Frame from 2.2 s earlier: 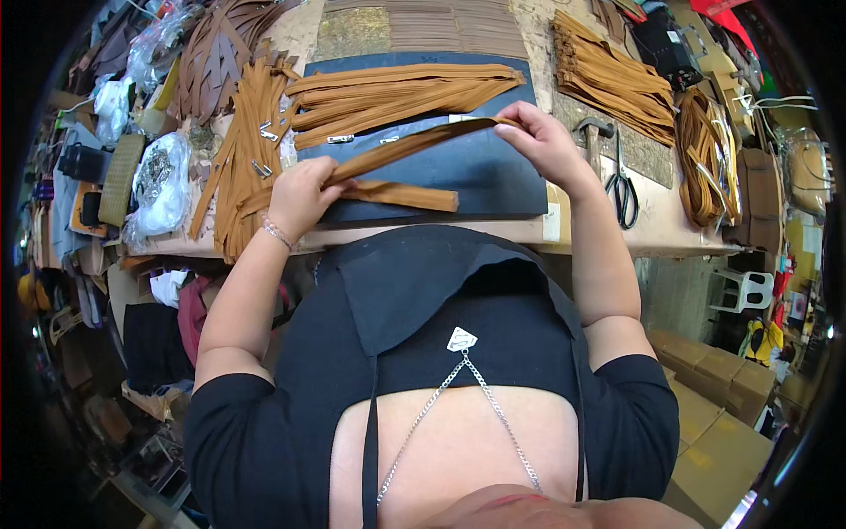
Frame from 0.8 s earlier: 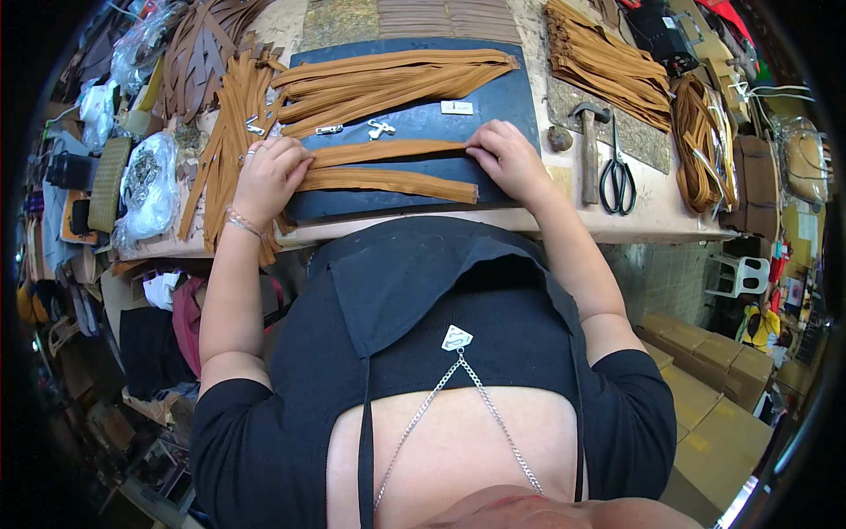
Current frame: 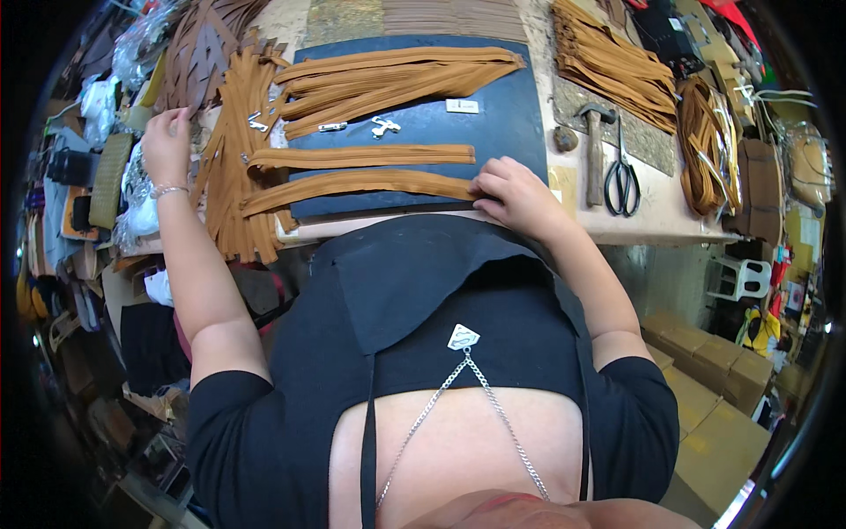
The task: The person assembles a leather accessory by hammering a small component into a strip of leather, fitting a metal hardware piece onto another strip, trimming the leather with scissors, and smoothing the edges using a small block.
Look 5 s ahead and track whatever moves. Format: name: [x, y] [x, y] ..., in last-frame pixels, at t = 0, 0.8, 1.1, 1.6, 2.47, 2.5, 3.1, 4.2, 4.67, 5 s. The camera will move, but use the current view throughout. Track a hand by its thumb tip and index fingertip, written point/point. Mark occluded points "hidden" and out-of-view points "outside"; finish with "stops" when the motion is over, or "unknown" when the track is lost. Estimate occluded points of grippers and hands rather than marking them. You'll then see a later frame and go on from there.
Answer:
small olive-tan block: hidden [198, 134] [149, 129] [264, 67] [521, 148] [521, 148] [531, 143] [501, 142] [493, 147] [489, 148]
left hand: [189, 115]/[183, 111] [182, 114]/[171, 129] [134, 106]/[152, 126] [245, 85]/[251, 59] [447, 180]/[454, 167] [447, 181]/[453, 169] [458, 177]/[464, 168] [466, 177]/[457, 173] stops
right hand: [480, 205]/[480, 193] [483, 167]/[488, 160] [477, 169]/[480, 159] [484, 151]/[484, 127] [504, 144]/[526, 113] [505, 143]/[527, 111] [505, 150]/[533, 111] [491, 163]/[500, 124] stops

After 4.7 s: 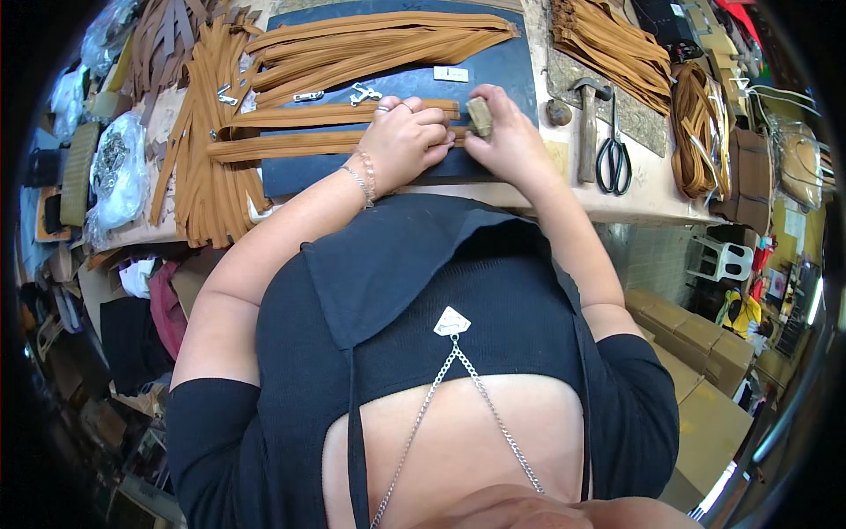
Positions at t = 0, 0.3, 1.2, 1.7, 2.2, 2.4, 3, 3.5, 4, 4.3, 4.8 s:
small olive-tan block: [480, 116] [475, 118] [491, 114] [463, 117] [482, 116] [472, 106] [455, 86] [484, 84] [450, 81] [469, 80] [458, 82]
left hand: [447, 143]/[435, 141] [446, 145]/[435, 143] [444, 145]/[434, 142] [444, 143]/[435, 140] [443, 143]/[431, 140] [445, 144]/[435, 140] [432, 130]/[428, 121] [433, 129]/[433, 116] stops
right hand: [474, 134]/[480, 94] [477, 134]/[482, 94] [484, 135]/[483, 93] [467, 136]/[466, 94] [479, 138]/[479, 95] [471, 130]/[473, 87] [449, 107]/[455, 64] [472, 103]/[480, 61] [454, 101]/[460, 59] [461, 103]/[467, 60] [452, 107]/[455, 63]

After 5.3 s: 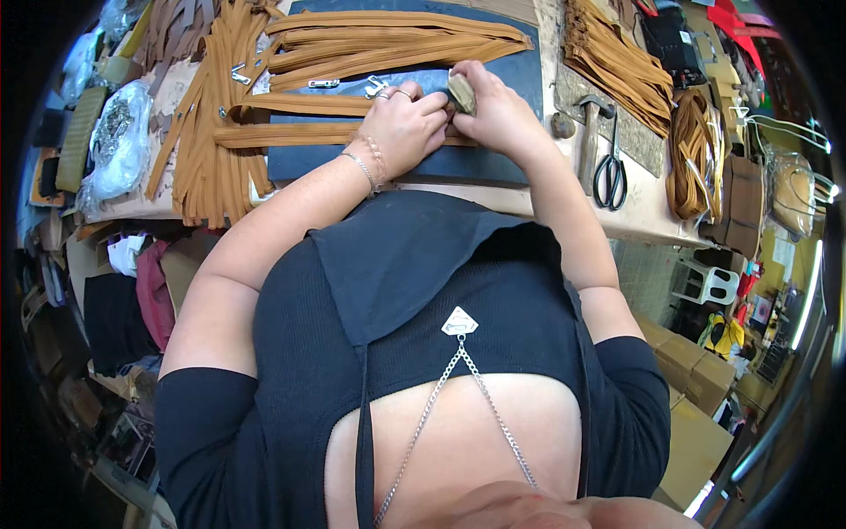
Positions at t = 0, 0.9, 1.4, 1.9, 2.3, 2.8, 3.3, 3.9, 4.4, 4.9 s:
tan zipper strip: [341, 134] [339, 137] [338, 136] [339, 136] [340, 135] [340, 136] [339, 138] [340, 135] [342, 129] [327, 147]
small olive-tan block: [461, 94] [471, 93] [463, 94] [484, 92] [489, 111] [481, 111] [476, 111] [470, 112] [477, 95] [525, 114]
right hand: [464, 114]/[467, 70] [468, 115]/[472, 74] [460, 113]/[464, 73] [475, 117]/[478, 75] [485, 129]/[484, 91] [475, 128]/[473, 87] [473, 128]/[469, 89] [463, 127]/[463, 89] [469, 106]/[479, 65] [502, 123]/[540, 83]

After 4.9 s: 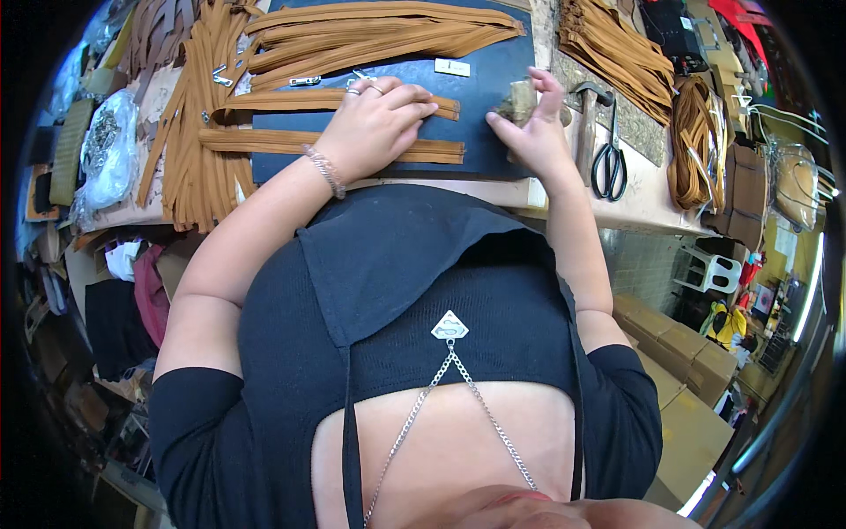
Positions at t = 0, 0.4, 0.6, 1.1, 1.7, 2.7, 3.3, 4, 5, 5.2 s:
small olive-tan block: [520, 103] [465, 93] [472, 98] [466, 87] [467, 96] [480, 110] [469, 93] [463, 104] [474, 107] [467, 99]
left hand: [415, 125]/[434, 107] [431, 128]/[437, 113] stops
right hand: [495, 113]/[536, 71] [456, 114]/[467, 71] [466, 114]/[476, 71] [458, 111]/[464, 68] [463, 116]/[464, 72] [478, 131]/[478, 86] [466, 115]/[466, 71] [469, 122]/[461, 81] [472, 126]/[469, 82] [464, 118]/[467, 76]

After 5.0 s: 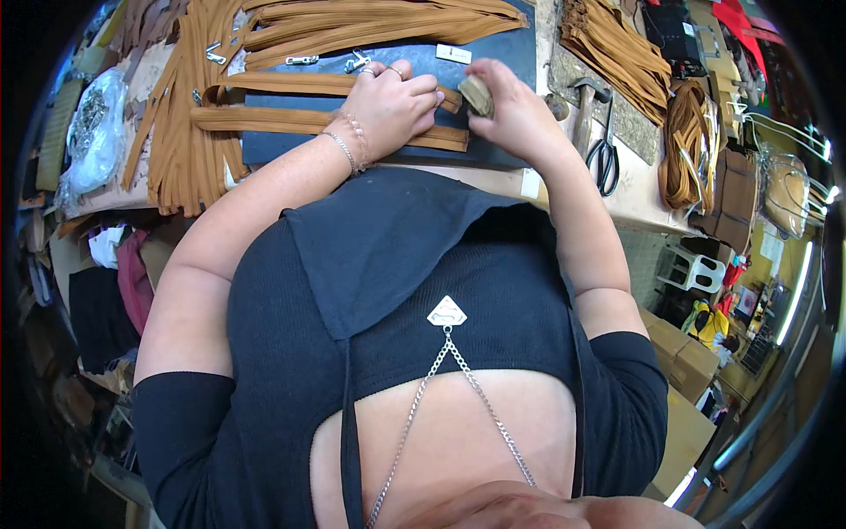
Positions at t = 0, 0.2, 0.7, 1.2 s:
tan zipper strip: [328, 85] [330, 83] [329, 84] [308, 93]
small olive-tan block: [475, 95] [468, 86] [516, 47] [534, 60]
left hand: [430, 113]/[435, 97] [432, 110]/[433, 96] [442, 95]/[445, 78] [439, 56]/[443, 38]
right hand: [470, 113]/[470, 70] [462, 106]/[468, 63] [507, 68]/[508, 31] [459, 67]/[454, 63]

